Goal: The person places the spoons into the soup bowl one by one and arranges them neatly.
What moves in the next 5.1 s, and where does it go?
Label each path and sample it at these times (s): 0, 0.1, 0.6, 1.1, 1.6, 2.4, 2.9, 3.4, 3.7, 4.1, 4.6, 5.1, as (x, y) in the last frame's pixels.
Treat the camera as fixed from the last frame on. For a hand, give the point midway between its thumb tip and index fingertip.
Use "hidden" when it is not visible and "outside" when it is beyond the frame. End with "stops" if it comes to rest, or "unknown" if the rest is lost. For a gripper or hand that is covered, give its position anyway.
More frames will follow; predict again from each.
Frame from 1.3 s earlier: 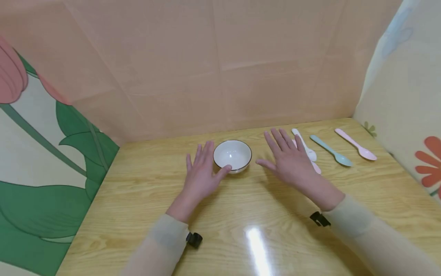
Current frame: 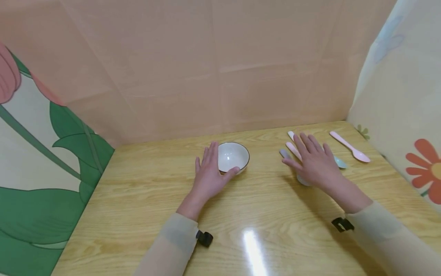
small light blue plastic spoon: (289, 161) (289, 161) (289, 161) (289, 161) (289, 161) (289, 161) (294, 168) (294, 169) (294, 168) (292, 165) (286, 158) (272, 149)
right hand: (298, 147) (299, 148) (301, 150) (303, 152) (300, 156) (299, 158) (299, 160) (298, 161) (299, 161) (297, 158) (291, 148) (278, 137)

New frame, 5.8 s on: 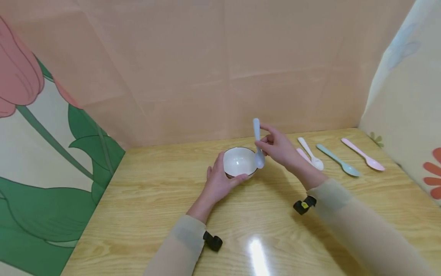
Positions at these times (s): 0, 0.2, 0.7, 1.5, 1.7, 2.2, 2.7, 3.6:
small light blue plastic spoon: (258, 143) (253, 143) (241, 147) (235, 153) (234, 154) stops
right hand: (264, 133) (258, 133) (248, 138) (241, 145) (240, 146) (239, 148) (240, 149) (254, 143)

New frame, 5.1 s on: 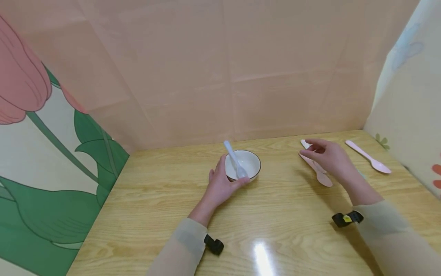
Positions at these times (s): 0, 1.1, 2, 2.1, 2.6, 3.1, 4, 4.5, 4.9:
small pink plastic spoon: (316, 169) (316, 169) (314, 168) (313, 168) (314, 168) (311, 161) (294, 149) (283, 144) hidden
right hand: (311, 147) (319, 161) (319, 164) (319, 165) (319, 166) (317, 160) (298, 146) (287, 141) unknown

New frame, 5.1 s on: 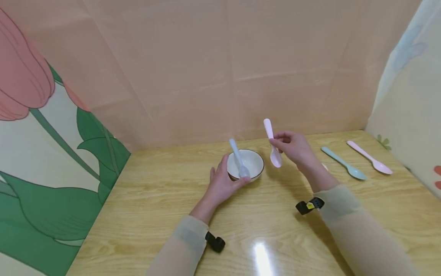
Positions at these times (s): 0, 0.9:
small pink plastic spoon: (272, 143) (255, 145)
right hand: (279, 139) (264, 143)

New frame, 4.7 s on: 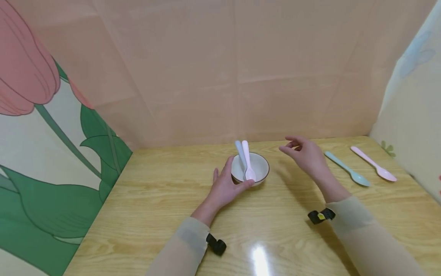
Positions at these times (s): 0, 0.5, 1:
right hand: (290, 142) (304, 140) (314, 141)

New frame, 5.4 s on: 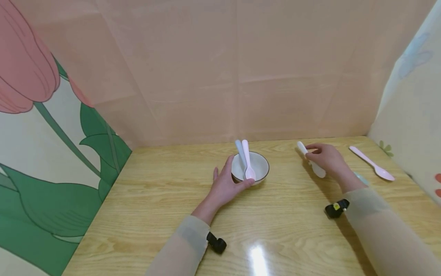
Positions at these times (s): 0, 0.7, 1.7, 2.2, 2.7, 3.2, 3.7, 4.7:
small white plastic spoon: (311, 159) (296, 152) (273, 147) (263, 150) (258, 154) (255, 157) (254, 158) (251, 160)
right hand: (314, 151) (301, 143) (280, 135) (274, 136) (269, 139) (265, 142) (264, 144) (264, 149)

